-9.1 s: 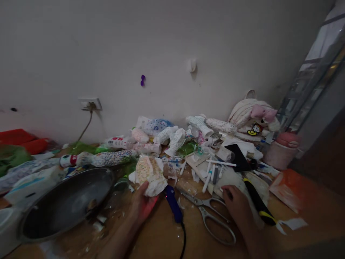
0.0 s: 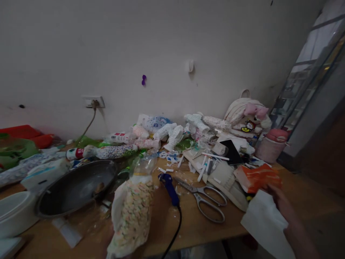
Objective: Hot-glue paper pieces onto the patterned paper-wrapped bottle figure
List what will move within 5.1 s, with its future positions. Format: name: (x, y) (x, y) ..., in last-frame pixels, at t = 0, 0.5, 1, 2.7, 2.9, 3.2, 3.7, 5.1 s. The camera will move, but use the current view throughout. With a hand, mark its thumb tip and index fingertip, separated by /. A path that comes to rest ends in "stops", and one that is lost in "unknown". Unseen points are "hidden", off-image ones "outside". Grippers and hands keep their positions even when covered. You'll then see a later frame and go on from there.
patterned paper-wrapped bottle figure: (134, 209) (148, 162) (150, 147) hidden (141, 152) (152, 147) (165, 149) (165, 153)
white paper sheet: hidden (237, 201) (182, 154) (179, 151) (180, 155) (187, 148) (196, 146) (197, 148)
left hand: (107, 223)/(128, 200) (140, 165)/(150, 162) (153, 154)/(144, 148) unknown

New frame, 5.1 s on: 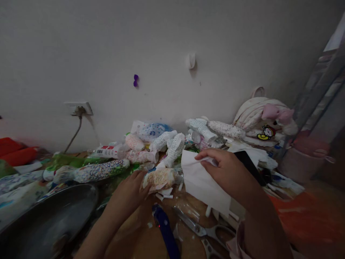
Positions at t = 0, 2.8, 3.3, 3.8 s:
patterned paper-wrapped bottle figure: (160, 179) (142, 189) hidden hidden
white paper sheet: (205, 182) (98, 169) (118, 211) (168, 224)
left hand: (150, 183)/(149, 173) (104, 181)/(97, 144) (122, 228)/(117, 177) (160, 224)/(153, 186)

